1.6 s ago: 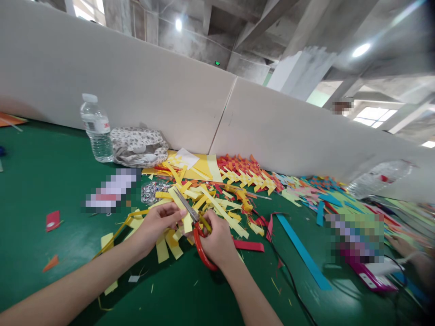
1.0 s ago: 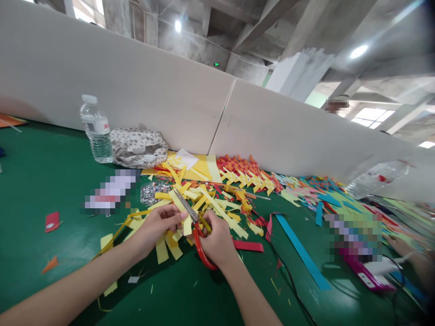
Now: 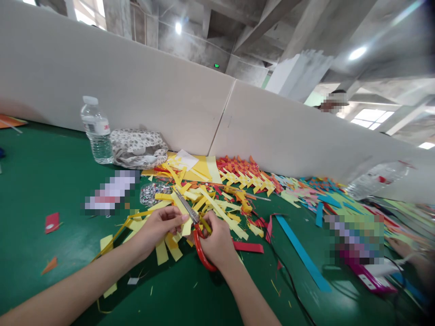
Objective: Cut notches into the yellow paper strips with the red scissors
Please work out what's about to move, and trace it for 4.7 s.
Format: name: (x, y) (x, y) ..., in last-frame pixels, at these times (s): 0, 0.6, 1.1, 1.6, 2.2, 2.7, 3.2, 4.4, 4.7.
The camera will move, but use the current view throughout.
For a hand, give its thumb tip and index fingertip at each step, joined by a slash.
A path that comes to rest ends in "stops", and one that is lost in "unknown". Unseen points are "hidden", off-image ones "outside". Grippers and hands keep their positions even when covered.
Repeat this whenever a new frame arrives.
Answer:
red-handled scissors: (198, 225) (197, 225) (197, 225) (198, 225) (199, 225) (198, 223) (209, 221) (196, 226) (195, 228)
pale yellow paper strip: (182, 211) (184, 216) (171, 196) (185, 212) (185, 211) (186, 212) (185, 214) (181, 213) (181, 213)
left hand: (187, 219)/(183, 220) (190, 225)/(186, 225) (179, 204)/(172, 207) (190, 222)/(186, 225) (189, 223)/(185, 224) (190, 226)/(187, 225) (188, 219)/(184, 220) (177, 203)/(176, 201) (178, 204)/(176, 202)
right hand: (199, 234)/(204, 229) (195, 233)/(203, 227) (195, 232)/(203, 222) (196, 232)/(203, 224) (195, 232)/(204, 225) (194, 232)/(204, 229) (191, 226)/(203, 220) (188, 234)/(200, 221) (186, 235)/(199, 222)

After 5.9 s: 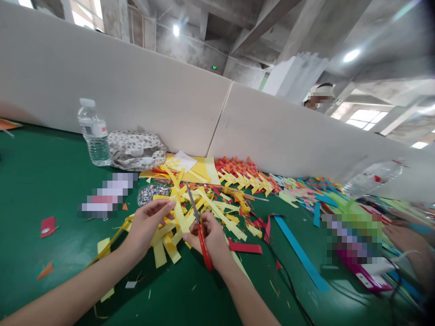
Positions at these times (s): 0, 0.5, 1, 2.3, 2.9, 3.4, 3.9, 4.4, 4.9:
red-handled scissors: (200, 227) (233, 214) (225, 214) (213, 222) (194, 229) (194, 229) (194, 228) (213, 217) (217, 213)
pale yellow paper strip: (181, 216) (195, 210) (199, 221) (184, 216) (179, 212) (180, 213) (179, 212) (191, 226) (188, 216)
left hand: (174, 204)/(174, 203) (181, 211)/(179, 214) (193, 228)/(193, 234) (188, 217)/(185, 218) (179, 210)/(178, 209) (180, 210)/(178, 210) (179, 210)/(178, 209) (192, 231)/(191, 233) (181, 209)/(180, 206)
right hand: (184, 234)/(197, 225) (216, 209)/(224, 210) (207, 211)/(217, 212) (196, 223)/(207, 211) (183, 239)/(198, 221) (182, 239)/(200, 223) (184, 237)/(200, 226) (194, 223)/(206, 214) (198, 218)/(212, 211)

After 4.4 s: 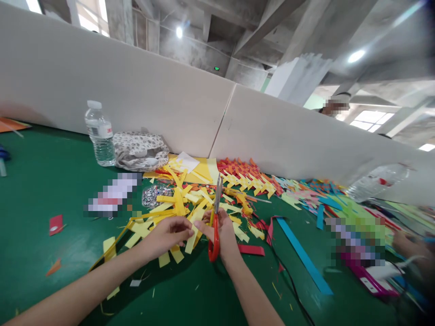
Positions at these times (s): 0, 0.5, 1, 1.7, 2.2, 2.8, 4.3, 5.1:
red-handled scissors: (215, 218) (220, 213) (230, 210) (231, 206) (223, 205) (240, 186) (218, 205) (218, 205)
pale yellow paper strip: (194, 226) (192, 216) (182, 215) (189, 223) (189, 223) (189, 223) (189, 223) hidden
pale yellow paper strip: (224, 216) (224, 216) (224, 216) (224, 216) (214, 207) (218, 173) (196, 242) (191, 216)
left hand: (196, 231)/(194, 234) (184, 210)/(183, 206) (172, 199)/(175, 192) (186, 225)/(194, 212) (191, 227)/(195, 220) (186, 216)/(191, 204) (175, 200)/(179, 189) (189, 217)/(188, 218)
right hand: (197, 223)/(209, 215) (201, 218)/(214, 212) (212, 211)/(223, 208) (227, 210)/(233, 208) (219, 210)/(225, 206) (218, 191)/(227, 186) (198, 222)/(203, 210) (199, 209)/(207, 203)

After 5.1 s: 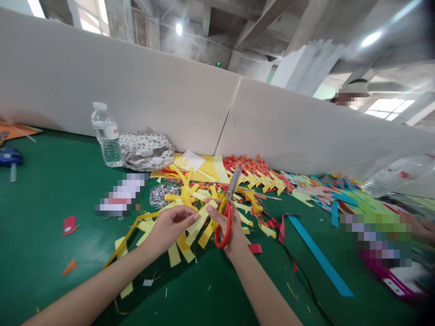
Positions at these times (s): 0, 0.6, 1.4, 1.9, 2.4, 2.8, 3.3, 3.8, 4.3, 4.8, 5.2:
red-handled scissors: (228, 205) (232, 207) (232, 205) (225, 210) (223, 213) (222, 212) (210, 217) (204, 220) stops
pale yellow paper strip: (202, 216) (198, 206) (200, 205) (195, 208) (191, 204) (190, 202) (178, 190) (174, 187) (174, 186) (179, 187) (179, 187)
left hand: (199, 217)/(198, 218) (190, 206)/(191, 202) (185, 202)/(188, 198) (183, 199)/(182, 195) (199, 217)/(195, 216) (197, 215)/(193, 214) (187, 203)/(184, 204) (185, 202)/(184, 201) (183, 201)/(181, 202) (188, 203)/(185, 203) (188, 204)/(186, 204)
right hand: (208, 209)/(217, 202) (213, 205)/(224, 204) (214, 206)/(226, 203) (207, 216)/(219, 208) (202, 216)/(216, 210) (202, 219)/(216, 211) (201, 221)/(212, 210) (199, 226)/(207, 214) stops

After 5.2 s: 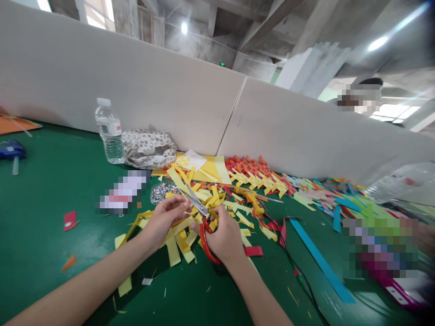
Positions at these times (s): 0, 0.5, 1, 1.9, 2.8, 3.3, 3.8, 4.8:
red-handled scissors: (205, 217) (205, 217) (217, 214) (214, 217) (214, 218) (212, 219) (202, 224) (203, 224)
pale yellow paper strip: (181, 186) (180, 186) (189, 194) (192, 208) (193, 212) (189, 208) stops
left hand: (190, 203)/(187, 203) (189, 203)/(186, 203) (195, 211)/(192, 210) (190, 204)/(189, 203) (191, 205)/(189, 204) (187, 202)/(187, 201) (184, 199)/(181, 198) (186, 200)/(185, 199)
right hand: (199, 223)/(211, 216) (198, 223)/(211, 217) (204, 217)/(213, 216) (196, 226)/(209, 216) (198, 222)/(208, 216) (197, 224)/(206, 218) (194, 232)/(208, 215) (195, 232)/(210, 224)

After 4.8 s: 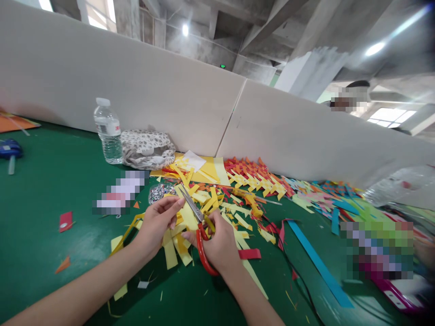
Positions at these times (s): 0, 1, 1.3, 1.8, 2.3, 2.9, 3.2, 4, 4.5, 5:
red-handled scissors: (201, 226) (203, 225) (203, 224) (218, 220) (217, 219) (215, 221) (205, 222) stops
pale yellow paper strip: (186, 210) (189, 212) (189, 211) (191, 217) (193, 209) (185, 198) (178, 193) stops
left hand: (184, 201)/(183, 201) (190, 209)/(188, 207) (190, 208)/(188, 207) (190, 208)/(189, 208) (191, 210)/(190, 206) (190, 207)/(188, 207) (184, 202)/(182, 201) stops
right hand: (193, 234)/(208, 226) (194, 232)/(208, 227) (194, 233)/(208, 230) (198, 225)/(211, 218) (196, 226)/(211, 217) (200, 221)/(211, 214) (198, 231)/(210, 214) (197, 234)/(207, 218) (196, 234)/(208, 224) (196, 232)/(210, 226)

